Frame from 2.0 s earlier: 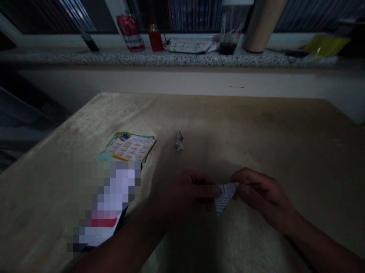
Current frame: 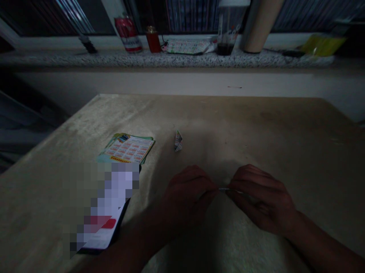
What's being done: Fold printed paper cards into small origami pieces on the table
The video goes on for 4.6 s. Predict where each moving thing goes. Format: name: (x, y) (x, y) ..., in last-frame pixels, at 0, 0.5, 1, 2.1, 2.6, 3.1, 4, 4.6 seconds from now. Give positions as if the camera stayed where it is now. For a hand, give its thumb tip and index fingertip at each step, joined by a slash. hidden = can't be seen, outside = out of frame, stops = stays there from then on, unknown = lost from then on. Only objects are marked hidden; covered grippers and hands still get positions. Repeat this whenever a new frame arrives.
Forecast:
folded green and white printed paper: (225, 189) (228, 187) (226, 182) (220, 184) (236, 188) (235, 197) (225, 184) (223, 186)
left hand: (216, 191)/(219, 194) (216, 190)/(217, 195) (216, 195)/(214, 200) (222, 195)/(226, 179) (227, 205)/(241, 186) (230, 197)/(225, 182) (221, 193)/(221, 179) (225, 197)/(224, 187)
right hand: (232, 193)/(228, 195) (228, 190)/(227, 191) (230, 188)/(242, 176) (224, 198)/(220, 184) (229, 186)/(224, 176) (230, 190)/(225, 190) (229, 191)/(228, 186) (226, 191)/(225, 191)

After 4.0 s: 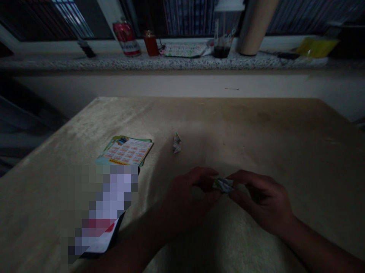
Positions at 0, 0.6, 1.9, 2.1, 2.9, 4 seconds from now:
folded green and white printed paper: (223, 185) (221, 188) (223, 192) (220, 189) (223, 195) (227, 191)
left hand: (219, 195)/(219, 180) (223, 198)/(222, 189) (220, 194)/(227, 190) (227, 204)/(222, 179) (224, 193)/(228, 193) (228, 192)/(226, 203)
right hand: (226, 192)/(226, 187) (224, 192)/(223, 192) (227, 186)/(229, 194) (225, 183)/(225, 187) (227, 195)/(228, 205) (231, 191)/(236, 210)

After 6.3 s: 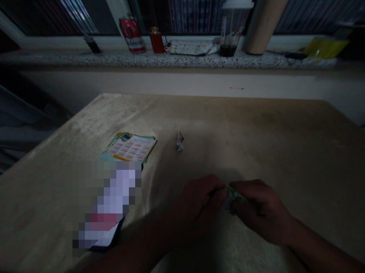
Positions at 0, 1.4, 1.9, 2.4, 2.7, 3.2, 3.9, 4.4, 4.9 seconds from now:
folded green and white printed paper: (231, 196) (227, 185) (227, 191) (224, 179) (225, 175) (223, 193) (222, 195) (227, 171) (238, 174)
left hand: (225, 194)/(222, 207) (227, 186)/(225, 193) (229, 193)/(227, 205) (219, 180)/(220, 176) (218, 181)/(219, 178) (219, 188)/(221, 194) (222, 186)/(220, 192) (206, 171)/(208, 175) (212, 182)/(217, 184)
right hand: (230, 202)/(236, 216) (224, 197)/(230, 214) (226, 202)/(233, 232) (225, 192)/(218, 189) (228, 183)/(231, 183) (224, 187)/(228, 197) (224, 187)/(227, 197) (242, 167)/(239, 167) (255, 167)/(253, 167)

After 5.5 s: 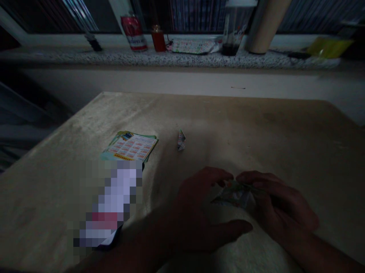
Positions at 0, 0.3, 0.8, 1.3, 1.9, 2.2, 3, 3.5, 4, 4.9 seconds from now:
folded green and white printed paper: (235, 196) (232, 197) (232, 199) (229, 199) (232, 199) (230, 200) (228, 192) (227, 187) (226, 189) (227, 192)
left hand: (248, 227)/(231, 181) (235, 205)/(232, 188) (233, 203)/(232, 191) (227, 201)/(230, 192) (226, 204)/(229, 195) (225, 205)/(230, 197) (230, 200)/(230, 195) (233, 196)/(230, 198) (230, 190)/(223, 179) (227, 198)/(229, 197)
right hand: (251, 192)/(250, 189) (251, 197)/(246, 193) (252, 207)/(249, 196) (236, 195)/(231, 196) (233, 202)/(230, 197) (233, 196)/(233, 195) (235, 194)/(234, 195) (232, 194)/(235, 199) (229, 193)/(237, 203) (235, 199)/(229, 194)

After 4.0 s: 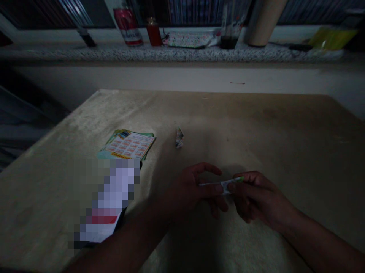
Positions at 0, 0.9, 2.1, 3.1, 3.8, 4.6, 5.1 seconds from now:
folded green and white printed paper: (225, 186) (225, 189) (230, 188) (225, 183) (229, 188) (227, 182) (227, 177)
left hand: (228, 187)/(222, 177) (225, 195)/(228, 194) (224, 190)/(227, 190) (223, 186)/(227, 190) (228, 187)/(233, 193) (225, 185)/(223, 191) (221, 176)/(219, 183)
right hand: (227, 190)/(236, 200) (234, 196)/(227, 191) (239, 192)/(231, 191) (228, 187)/(224, 188) (228, 189)/(230, 181) (234, 181)/(230, 188) (239, 175)/(235, 179)

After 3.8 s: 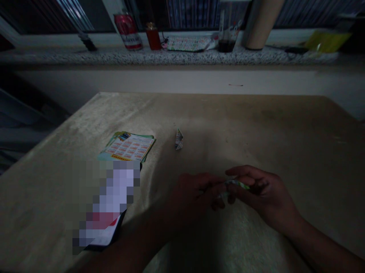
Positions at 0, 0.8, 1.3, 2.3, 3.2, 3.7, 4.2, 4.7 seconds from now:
folded green and white printed paper: (228, 189) (226, 183) (226, 178) (221, 178) (220, 178) (219, 177) (221, 178) (207, 157)
left hand: (227, 188)/(232, 194) (224, 186)/(222, 192) (220, 177)/(218, 184) (219, 187)/(219, 186) (219, 180)/(223, 180) (221, 182)/(222, 181) (222, 187)/(221, 190) (204, 167)/(199, 156)
right hand: (227, 190)/(229, 182) (232, 182)/(229, 189) (238, 176)/(234, 179) (226, 181)/(225, 165) (223, 190)/(221, 180) (220, 190)/(219, 181) (221, 189)/(218, 185) (211, 164)/(208, 165)

